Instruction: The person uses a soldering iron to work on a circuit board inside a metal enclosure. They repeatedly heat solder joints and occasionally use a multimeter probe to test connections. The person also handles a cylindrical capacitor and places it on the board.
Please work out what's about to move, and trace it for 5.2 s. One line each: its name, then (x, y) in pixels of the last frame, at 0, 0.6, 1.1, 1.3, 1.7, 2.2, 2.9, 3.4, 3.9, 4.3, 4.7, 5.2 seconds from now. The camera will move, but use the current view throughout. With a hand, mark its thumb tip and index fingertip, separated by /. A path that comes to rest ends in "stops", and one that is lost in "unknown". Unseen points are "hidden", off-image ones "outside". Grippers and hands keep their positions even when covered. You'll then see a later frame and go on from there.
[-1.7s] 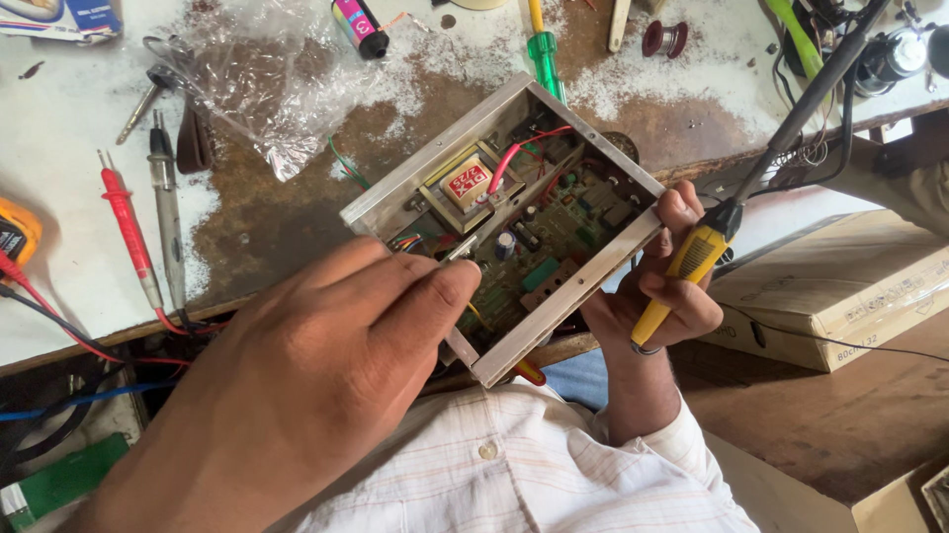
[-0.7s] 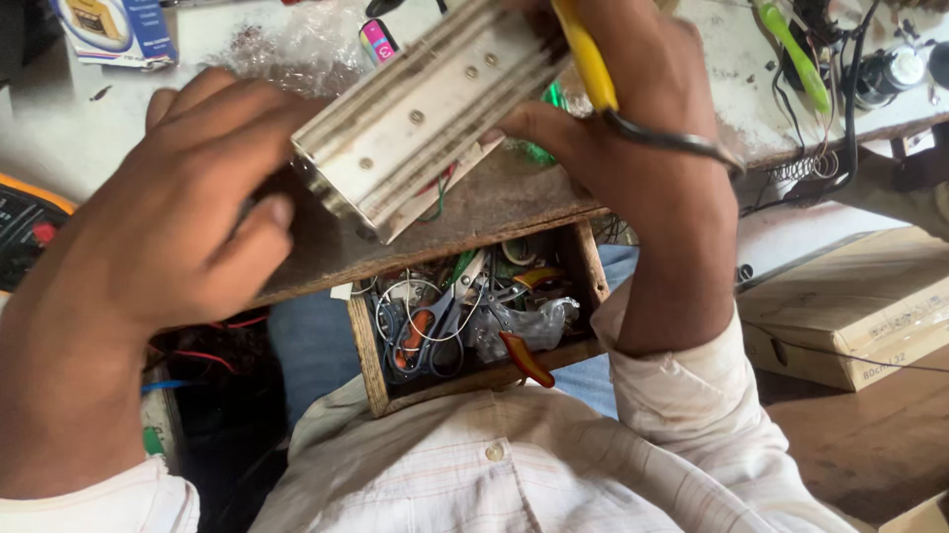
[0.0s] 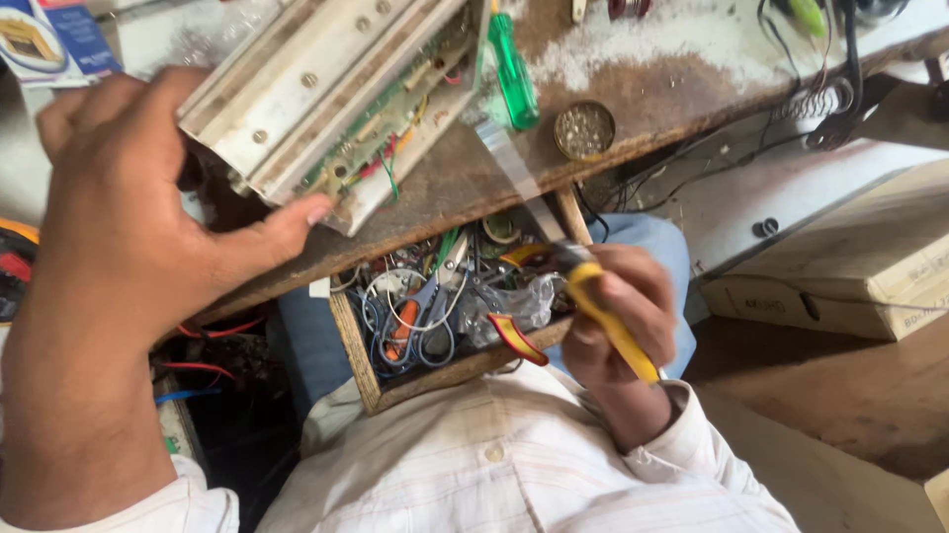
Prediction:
metal enclosure with circuit board: (334, 101) (325, 119) (326, 120) (326, 120) (326, 123) (324, 119) (479, 203) (486, 217) (475, 219) (475, 220) (477, 220) (470, 206)
yellow soldering iron: (581, 274) (496, 275) (495, 277) (494, 274) (492, 276) (510, 278) (730, 185) (703, 211) (691, 214) (691, 212) (693, 210) (688, 165)
red-handled probe tool: hidden hidden hidden hidden hidden hidden (437, 270) (426, 272) (413, 274) (402, 277) (360, 274) (299, 281)
cylindrical capacitor: hidden hidden hidden hidden hidden hidden (437, 229) (441, 244) (433, 241) (431, 244) (429, 248) (414, 223)
left hand: (314, 216)/(221, 82) (302, 219)/(219, 110) (300, 222)/(223, 109) (300, 221)/(216, 118) (303, 213)/(232, 109) (305, 211)/(231, 134) (420, 329)/(435, 242) (393, 328)/(390, 229) (390, 339)/(391, 255) (395, 324)/(400, 238) (386, 291)/(364, 235) (323, 313)/(359, 248)
right hand: (584, 330)/(605, 275) (505, 304)/(517, 282) (503, 306)/(516, 285) (501, 305)/(509, 293) (499, 310)/(508, 291) (523, 310)/(535, 286) (557, 225)/(660, 232) (561, 249)/(649, 256) (550, 252)/(642, 255) (551, 258)/(642, 256) (553, 254)/(642, 253) (558, 237)/(642, 217)

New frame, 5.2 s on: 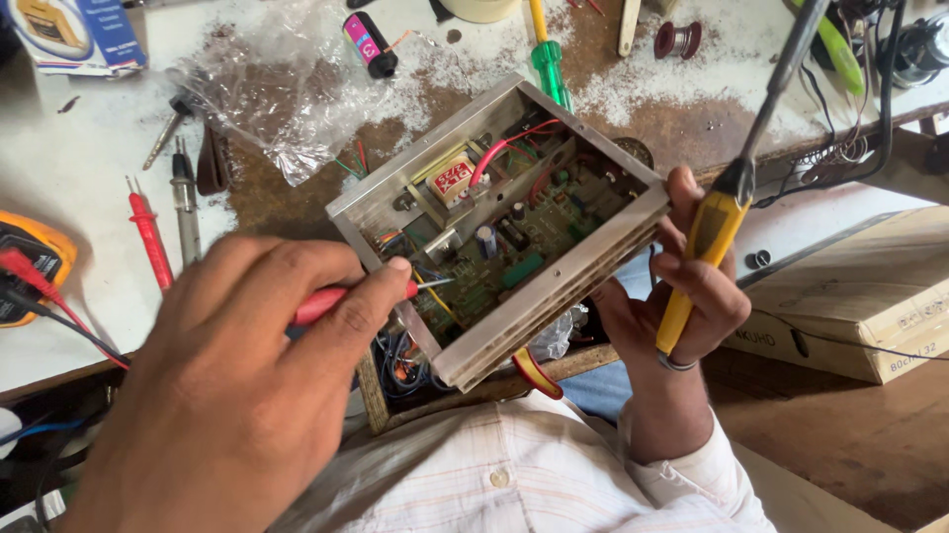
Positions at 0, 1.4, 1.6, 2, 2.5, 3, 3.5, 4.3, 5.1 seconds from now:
metal enclosure with circuit board: (498, 230) (352, 121) (351, 125) (349, 125) (351, 125) (379, 120) (488, 237) (489, 238) (481, 239)
yellow soldering iron: (724, 210) (515, 289) (509, 289) (506, 289) (500, 291) (620, 276) (704, 260) (699, 267) (677, 264)
red-handled probe tool: (334, 302) hidden hidden hidden hidden hidden (400, 332) (274, 191) (247, 190)
left hand: (354, 335)/(398, 272) (308, 221)/(229, 74) (309, 219)/(238, 74) (311, 221)/(247, 73) (321, 208)/(253, 67) (335, 216)/(252, 83) (408, 349)/(437, 324) (263, 229)/(280, 206) (415, 297)/(412, 299)
right hand: (584, 267)/(673, 257) (531, 323)/(542, 296) (519, 318)/(532, 295) (515, 316)/(527, 294) (507, 319)/(515, 302) (614, 359)/(630, 316) (546, 323)/(668, 299) (571, 300)/(660, 305) (555, 300)/(642, 296)

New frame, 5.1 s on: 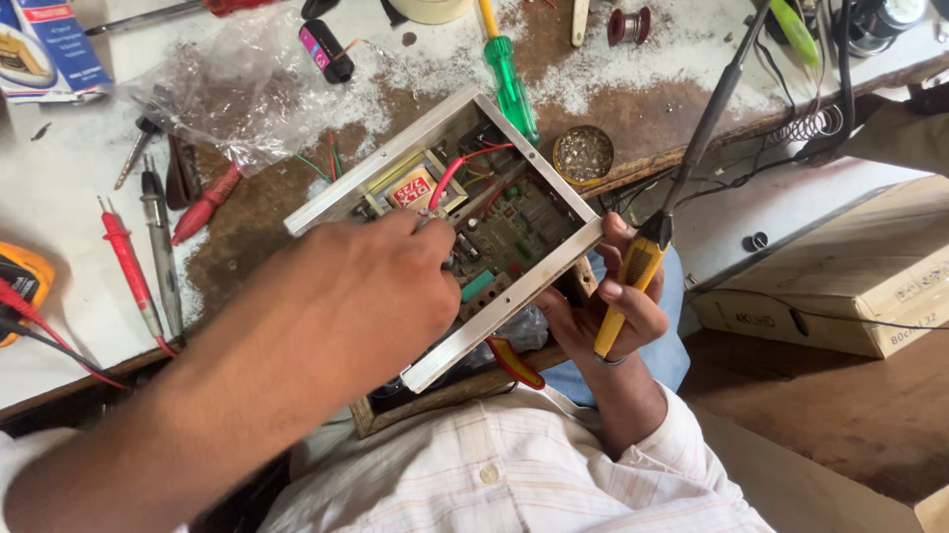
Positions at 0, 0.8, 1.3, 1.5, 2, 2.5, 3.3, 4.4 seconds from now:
metal enclosure with circuit board: (452, 237) (446, 235) (445, 237) (444, 237) (447, 236) (449, 236) (443, 235) (322, 109)
yellow soldering iron: (647, 249) (645, 250) (641, 250) (639, 250) (643, 250) (643, 249) (651, 257) (829, 142)
cylindrical capacitor: hidden hidden hidden hidden (382, 238) (400, 256) (387, 256) hidden
left hand: (387, 298)/(384, 300) (401, 288)/(403, 282) (431, 280)/(397, 219) (420, 278)/(403, 229) (384, 250)/(378, 219) (394, 274)/(391, 234) (379, 297)/(377, 279) (232, 163)/(293, 147)
right hand: (531, 293)/(614, 283) (525, 297)/(612, 282) (522, 296)/(610, 282) (522, 295)/(608, 282) (525, 295)/(611, 285) (524, 296)/(610, 284) (518, 293)/(616, 283) (881, 172)/(918, 143)

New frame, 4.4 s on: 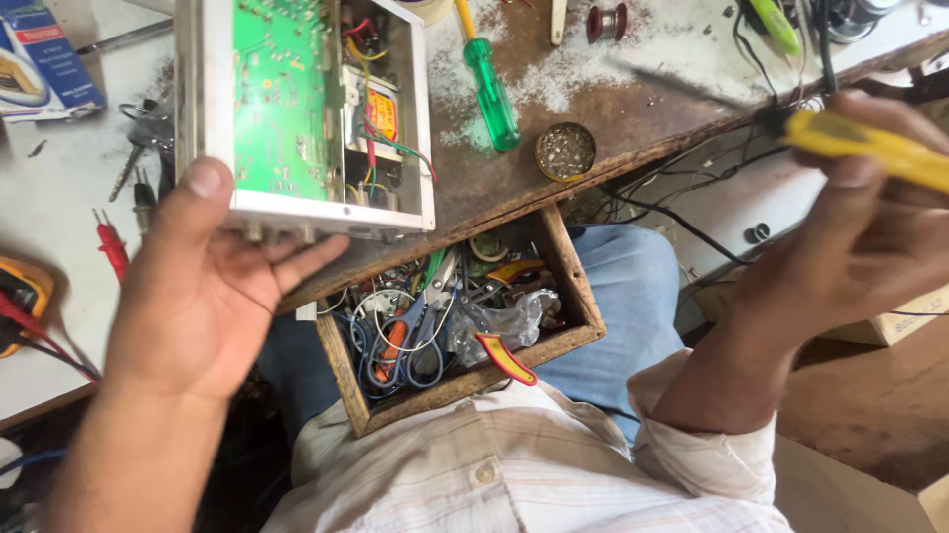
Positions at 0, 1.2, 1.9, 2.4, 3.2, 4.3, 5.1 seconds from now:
metal enclosure with circuit board: (304, 116) (372, 186) (347, 110) (299, 87) stops
yellow soldering iron: (808, 130) (690, 272) (625, 301) (565, 241) (582, 249) (571, 248) (561, 256)
left hand: (215, 171)/(279, 153) (369, 111)/(360, 90) (282, 7)/outside outside (217, 1)/outside (215, 20)/outside (213, 20)/outside
right hand: (860, 159)/(897, 128) (750, 303)/(821, 268) (673, 317)/(719, 314) (596, 269)/(674, 290) (634, 266)/(679, 278) (619, 260)/(676, 296) (589, 292)/(645, 297)

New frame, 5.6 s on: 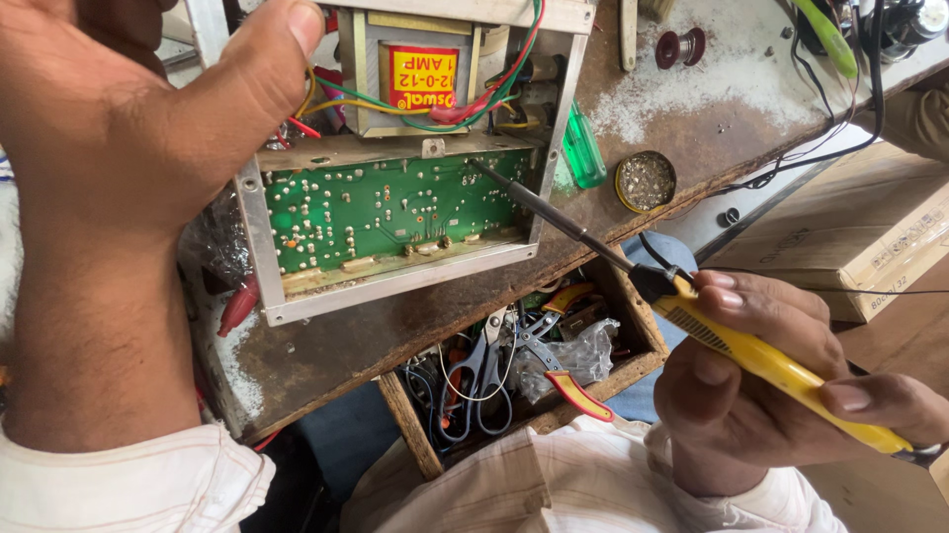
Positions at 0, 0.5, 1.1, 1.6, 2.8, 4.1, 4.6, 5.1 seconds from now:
metal enclosure with circuit board: (400, 150) (402, 152) (403, 152) (402, 153) (392, 142) (420, 181) stops
yellow soldering iron: (675, 298) (688, 301) (681, 297) (677, 309) (644, 325) (699, 264) (679, 264) (682, 262)
left hand: (300, 75)/outside (309, 81)/(250, 4) (314, 83)/(257, 9) (316, 75)/outside (288, 53)/outside (330, 79)/(288, 25) (326, 43)/(300, 16) (327, 42)/(302, 12)
right hand: (717, 334)/(763, 318) (740, 316)/(810, 340) (733, 319)/(793, 323) (702, 331)/(764, 352) (663, 357)/(699, 363) (759, 283)/(837, 267) (741, 290)/(791, 284) (733, 290)/(748, 285)

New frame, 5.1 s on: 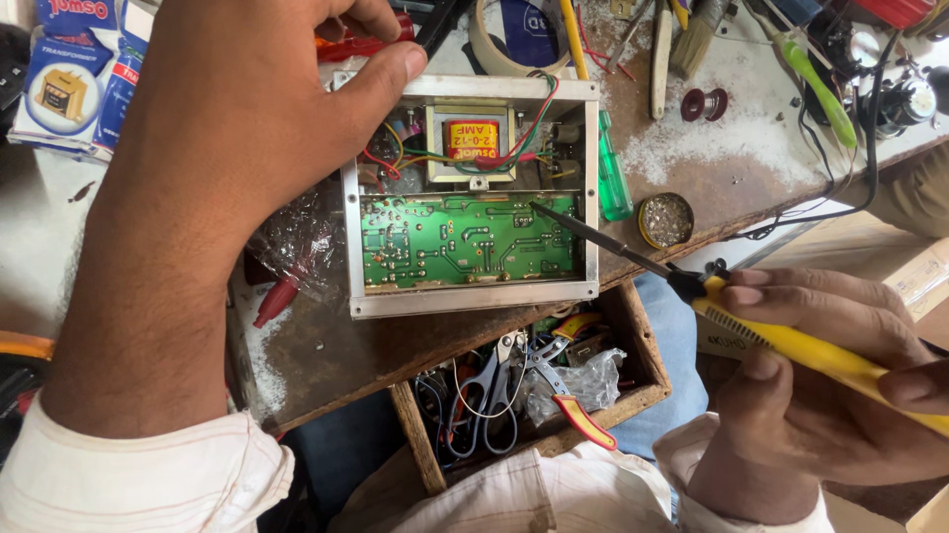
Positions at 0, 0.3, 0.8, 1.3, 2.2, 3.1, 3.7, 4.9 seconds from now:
right hand: (755, 325)/(766, 322) (749, 326)/(768, 322) (752, 321)/(761, 319) (764, 318)/(780, 310) (761, 318)/(795, 315) (756, 322)/(829, 321) (762, 320)/(809, 311) (754, 320)/(804, 309)

